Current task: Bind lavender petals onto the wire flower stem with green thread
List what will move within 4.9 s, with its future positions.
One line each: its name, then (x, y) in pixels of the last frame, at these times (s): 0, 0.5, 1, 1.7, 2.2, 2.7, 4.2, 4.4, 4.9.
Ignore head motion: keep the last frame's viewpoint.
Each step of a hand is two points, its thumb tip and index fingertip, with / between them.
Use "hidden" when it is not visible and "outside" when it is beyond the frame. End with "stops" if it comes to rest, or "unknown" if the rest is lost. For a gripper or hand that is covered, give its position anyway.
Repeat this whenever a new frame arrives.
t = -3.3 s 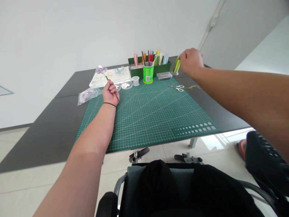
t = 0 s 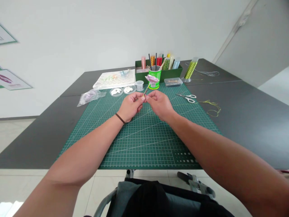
left hand: (149, 97)/(144, 99) (146, 96)/(143, 97) (148, 95)/(143, 98) (147, 98)/(144, 99) (144, 97)/(144, 102) stops

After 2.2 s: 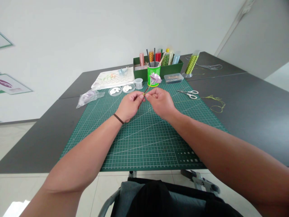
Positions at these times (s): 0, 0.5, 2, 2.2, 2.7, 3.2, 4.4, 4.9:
left hand: (143, 95)/(144, 100) (143, 95)/(144, 97) (143, 96)/(145, 95) (144, 96)/(145, 95) (143, 96)/(146, 96) (143, 95)/(145, 96) stops

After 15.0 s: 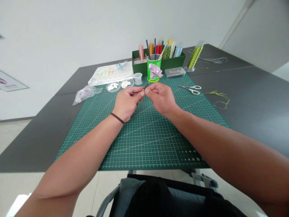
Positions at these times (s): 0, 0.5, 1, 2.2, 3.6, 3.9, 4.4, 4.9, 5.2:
left hand: (146, 93)/(145, 90) (145, 92)/(145, 89) (145, 89)/(145, 90) (142, 90)/(144, 97) (144, 90)/(145, 92) (145, 90)/(144, 91) stops

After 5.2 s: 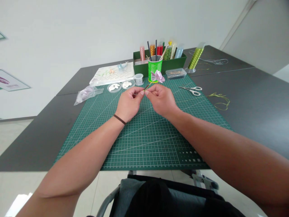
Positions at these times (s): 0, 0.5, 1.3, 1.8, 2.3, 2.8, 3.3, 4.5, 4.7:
lavender flower on wire stem: (150, 84) (149, 83) (150, 88) (143, 93) (147, 97) (151, 102) (153, 104) (140, 77) (139, 78)
green thread: (145, 92) (144, 92) (143, 93) (144, 93) (146, 90) (151, 90) (151, 94) (144, 93) (143, 94)
left hand: (143, 92)/(145, 91) (142, 92)/(144, 91) (141, 92)/(143, 94) (140, 94)/(142, 98) (139, 98)/(141, 100) (143, 102)/(144, 106) (144, 103)/(146, 106) (134, 86)/(134, 84) (134, 85)/(134, 85)
right hand: (144, 92)/(147, 95) (143, 92)/(147, 96) (143, 94)/(145, 97) (144, 94)/(144, 96) (147, 89)/(146, 91) (150, 87)/(152, 89) (150, 92)/(153, 92) (144, 96)/(145, 97) (143, 97)/(144, 99)

